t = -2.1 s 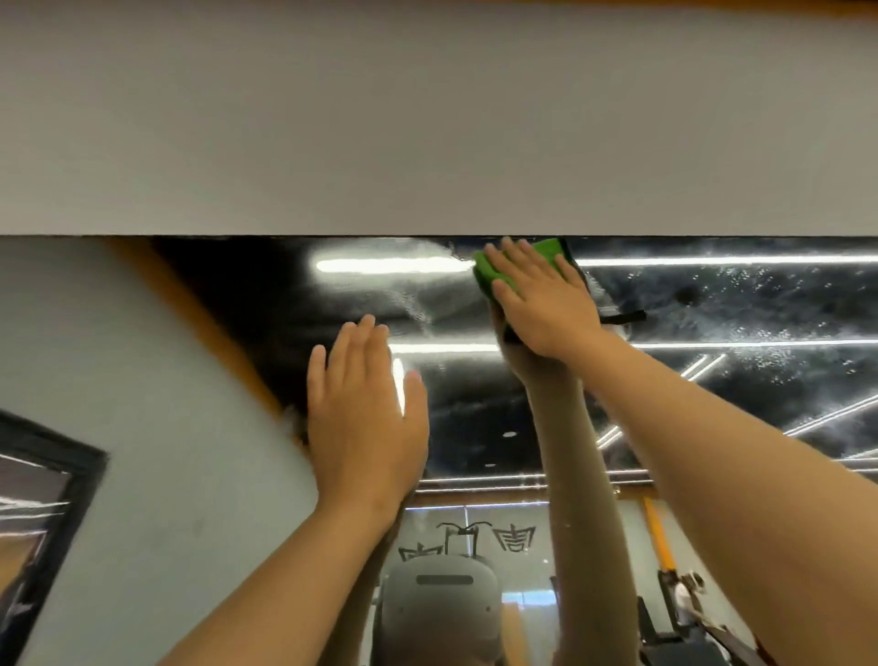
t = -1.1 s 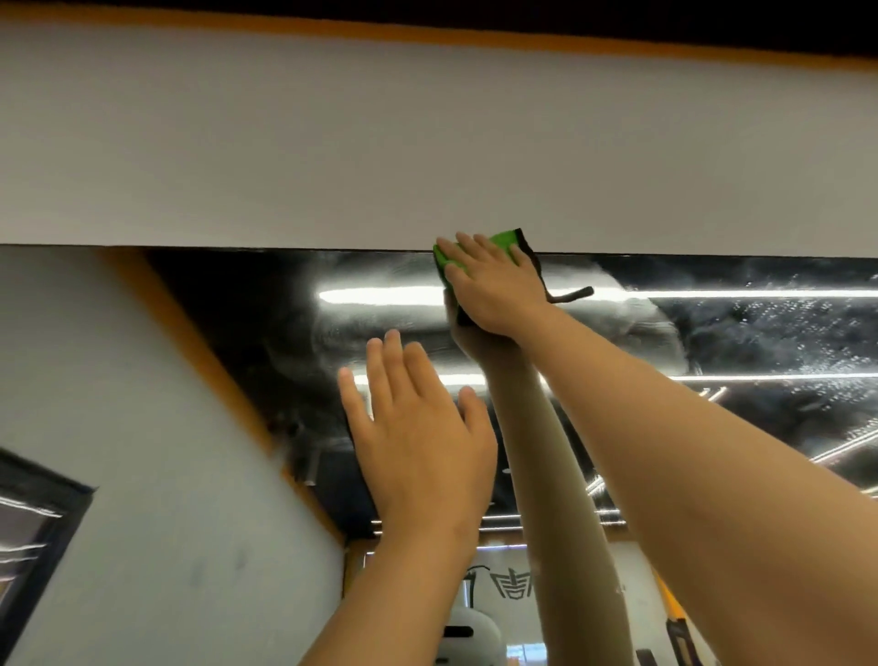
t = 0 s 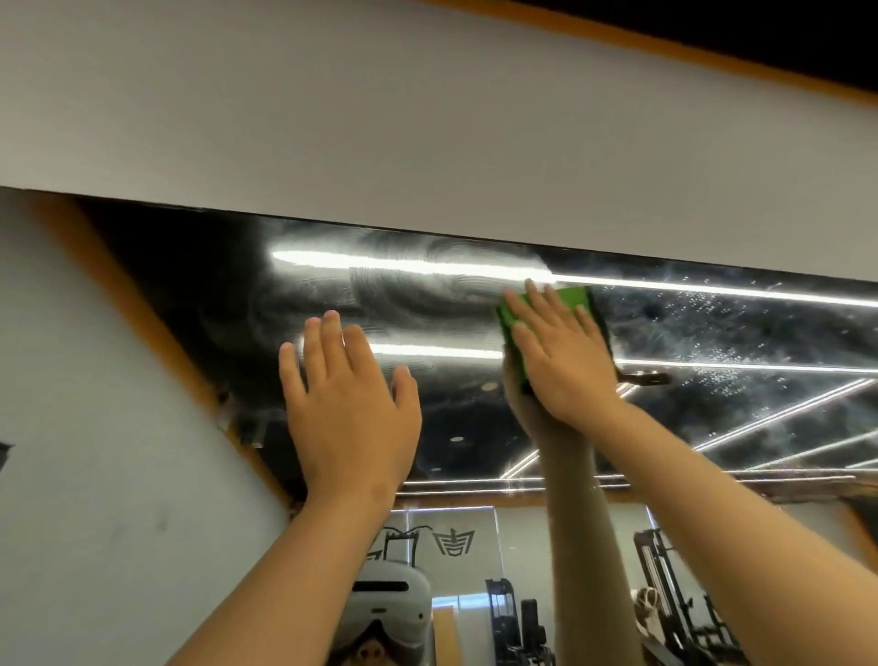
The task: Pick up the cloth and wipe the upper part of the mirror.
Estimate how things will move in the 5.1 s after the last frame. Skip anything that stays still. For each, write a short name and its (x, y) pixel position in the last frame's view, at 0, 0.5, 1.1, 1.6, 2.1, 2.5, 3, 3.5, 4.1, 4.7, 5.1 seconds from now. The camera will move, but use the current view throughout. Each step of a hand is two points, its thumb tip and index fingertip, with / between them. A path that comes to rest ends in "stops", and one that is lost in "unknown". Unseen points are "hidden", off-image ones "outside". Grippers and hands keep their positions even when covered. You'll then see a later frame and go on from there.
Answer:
green cloth with black trim: (553, 327) (486, 370) (489, 367) (560, 364) (717, 351) (630, 331) (602, 325) (622, 308) (591, 286) (594, 277) (523, 264)
left hand: (395, 363)/(345, 331) (395, 362)/(345, 327) (392, 365)/(344, 333) (489, 371)/(462, 320) (580, 369)/(527, 329) (570, 366)/(511, 334) (550, 367)/(506, 336) (544, 367)/(499, 332) (543, 375)/(495, 341) (552, 377)/(504, 339) (544, 384)/(497, 347)
right hand: (519, 322)/(504, 282) (447, 402)/(430, 345) (473, 421)/(432, 346) (544, 392)/(498, 351) (711, 366)/(664, 324) (599, 323)/(581, 292) (582, 338)/(556, 287) (607, 305)/(593, 269) (574, 283)/(566, 248) (577, 270)/(570, 238) (499, 265)/(486, 230)

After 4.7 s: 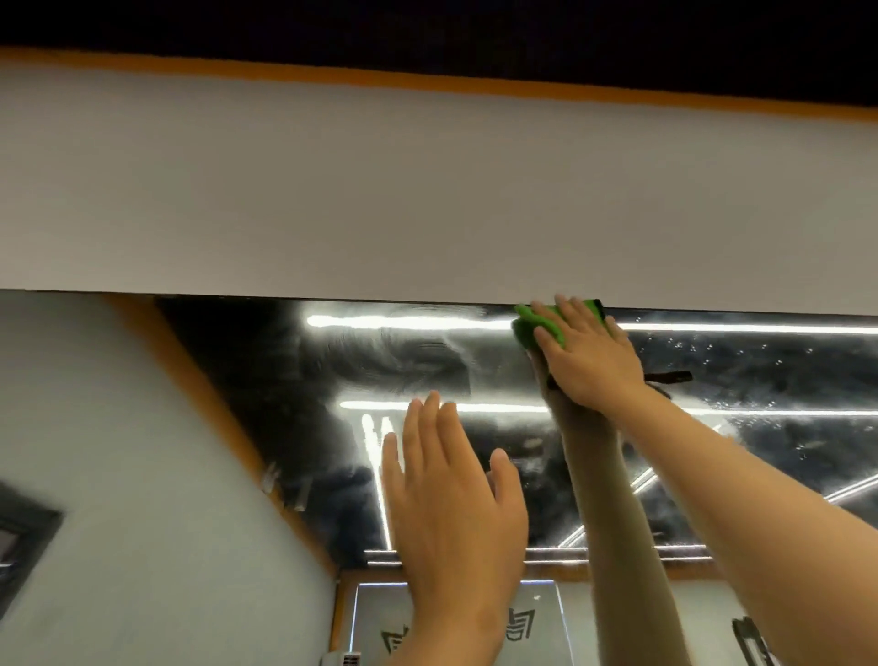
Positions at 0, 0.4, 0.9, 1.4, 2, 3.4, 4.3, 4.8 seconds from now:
green cloth with black trim: (562, 334) (480, 325) (470, 327) (359, 416) (648, 402) (613, 367) (616, 370) (562, 316)
left hand: (496, 450)/(448, 408) (491, 458)/(444, 417) (312, 442)/(295, 396) (297, 448)/(282, 403) (491, 416)/(466, 380) (601, 444)/(543, 401) (599, 443)/(532, 404) (595, 441)/(529, 416)
right hand: (540, 327)/(535, 295) (451, 328)/(441, 293) (438, 329)/(432, 295) (320, 440)/(305, 387) (628, 408)/(596, 358) (597, 373)/(572, 332) (603, 385)/(571, 345) (536, 315)/(522, 284)

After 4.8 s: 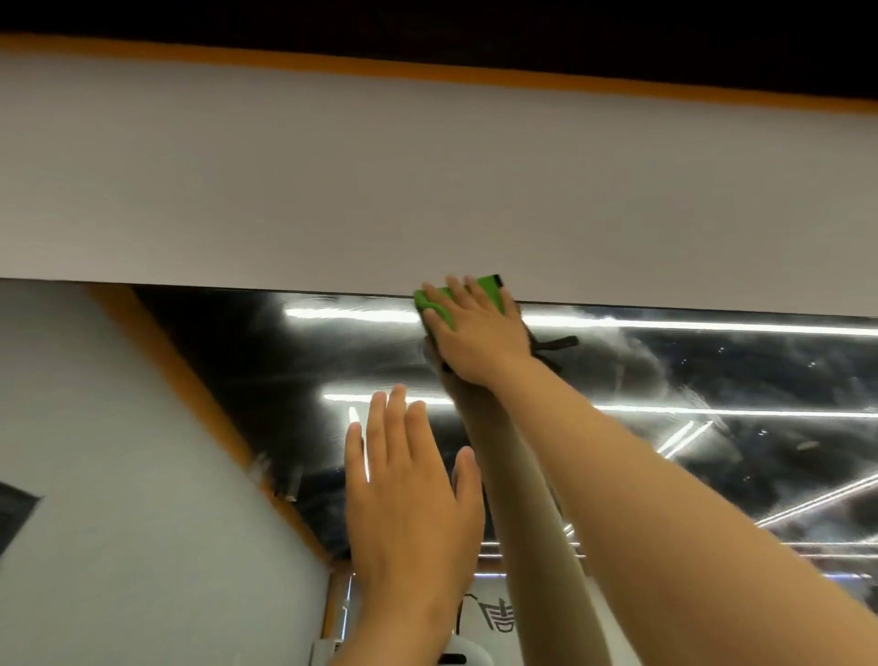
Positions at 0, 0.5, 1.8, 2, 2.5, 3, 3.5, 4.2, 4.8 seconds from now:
green cloth with black trim: (464, 310) (506, 334) (862, 465) (874, 466) (829, 452) (677, 406) (558, 371) (527, 371) (724, 340)
left hand: (458, 443)/(407, 415) (446, 444)/(403, 406) (579, 443)/(532, 399) (596, 459)/(540, 406) (600, 460)/(536, 408) (589, 454)/(532, 407) (585, 460)/(527, 404) (573, 459)/(515, 401) (599, 458)/(530, 408)
right hand: (432, 309)/(426, 276) (480, 333)/(465, 301) (872, 492)/(797, 426) (863, 485)/(808, 426) (790, 438)/(774, 390) (665, 426)/(632, 379) (540, 388)/(517, 345) (502, 391)/(476, 352) (702, 334)/(690, 303)

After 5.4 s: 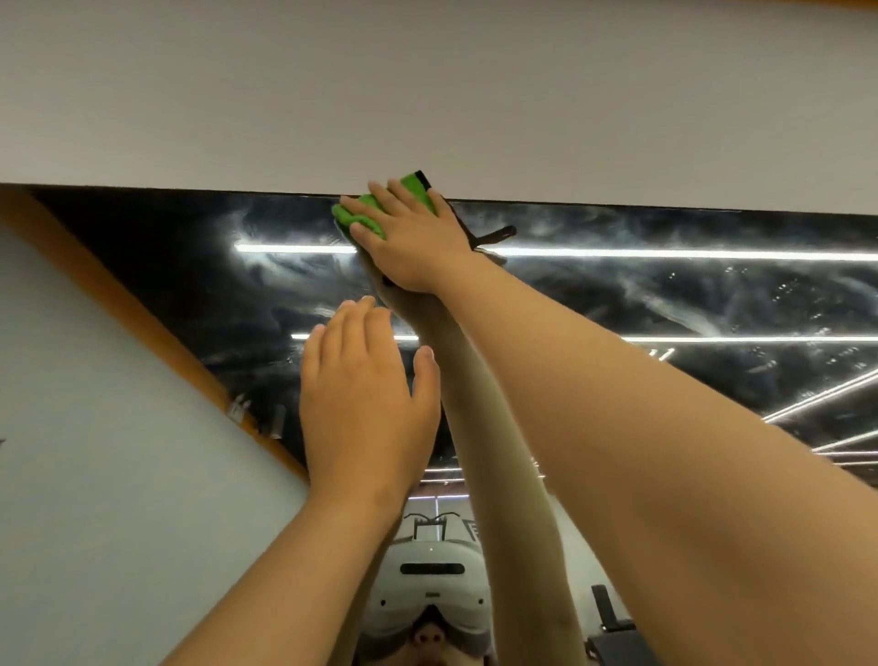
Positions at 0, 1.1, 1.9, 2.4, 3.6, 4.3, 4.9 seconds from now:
green cloth with black trim: (390, 214) (696, 244) (625, 285) (598, 306) (602, 342) outside outside
left hand: (421, 346)/(382, 314) (438, 347)/(392, 331) (437, 345)/(392, 335) (441, 348)/(396, 337) (434, 350)/(396, 342) (665, 364)/(625, 318) (786, 389)/(705, 340)
right hand: (357, 221)/(345, 189) (676, 239)/(664, 210) (595, 289)/(584, 246) (571, 317)/(553, 269) (581, 365)/(550, 308) outside/(834, 346) outside/(848, 357)

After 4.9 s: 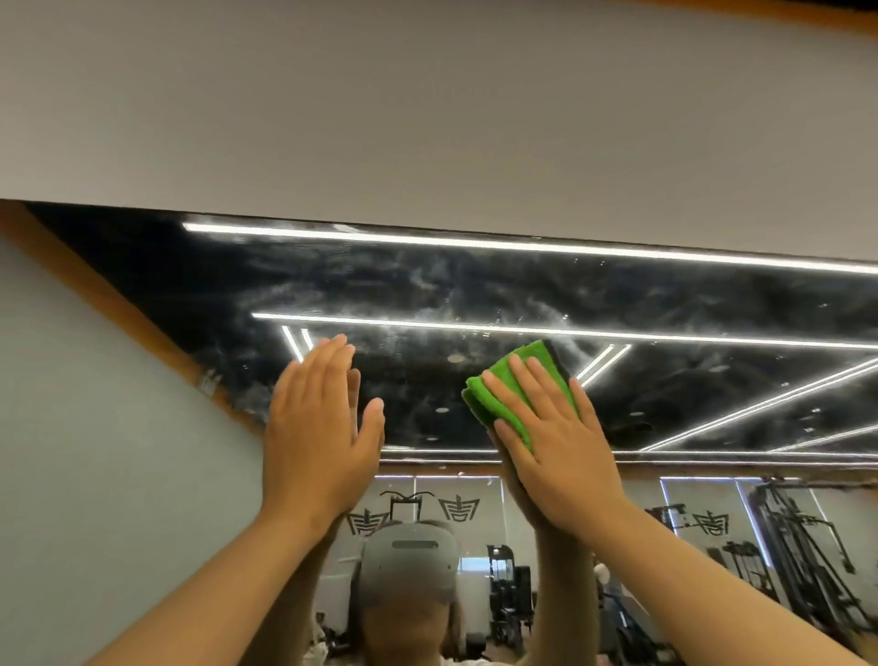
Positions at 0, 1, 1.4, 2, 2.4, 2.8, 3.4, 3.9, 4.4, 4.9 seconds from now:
green cloth with black trim: (520, 391) (482, 299) (503, 293) (462, 252) (414, 246) (332, 250) (555, 267) (392, 348) (433, 314) (429, 360)
left hand: (378, 396)/(352, 351) (348, 397)/(321, 360) (344, 384)/(339, 355) (327, 356)/(305, 320) (323, 351)/(300, 315) (318, 353)/(298, 322) (319, 361)/(296, 334) (306, 353)/(294, 335) (342, 362)/(302, 331) (358, 365)/(325, 315)
right hand: (498, 410)/(485, 370) (455, 302)/(455, 265) (482, 292)/(480, 258) (434, 250)/(437, 218) (393, 245)/(392, 214) (312, 256)/(303, 224) (540, 265)/(538, 234) (367, 370)/(358, 330) (407, 316)/(404, 278) (404, 383)/(398, 330)

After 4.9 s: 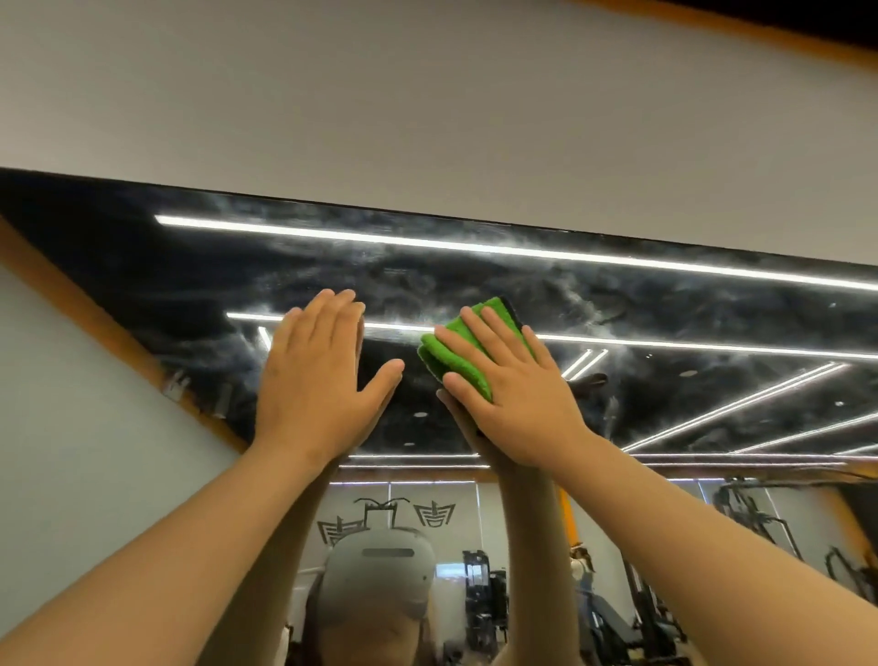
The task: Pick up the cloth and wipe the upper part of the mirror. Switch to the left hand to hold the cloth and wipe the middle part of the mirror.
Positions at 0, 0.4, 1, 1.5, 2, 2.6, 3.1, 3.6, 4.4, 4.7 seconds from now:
green cloth with black trim: (475, 349) (557, 366) (727, 338) (620, 333) (632, 346) (639, 341) (638, 359) (629, 343) (560, 268) (559, 248)
left hand: (399, 354)/(356, 302) (505, 384)/(474, 321) (614, 372)/(558, 318) (577, 352)/(529, 317) (632, 389)/(612, 354) (708, 364)/(643, 298) (664, 388)/(659, 338) (643, 363)/(663, 315) (592, 284)/(582, 242) (587, 256)/(570, 216)
right hand: (452, 373)/(437, 318) (535, 395)/(513, 341) (714, 343)/(696, 303) (608, 343)/(584, 307) (652, 360)/(611, 321) (703, 346)/(673, 314) (693, 342)/(685, 305) (702, 346)/(677, 322) stops

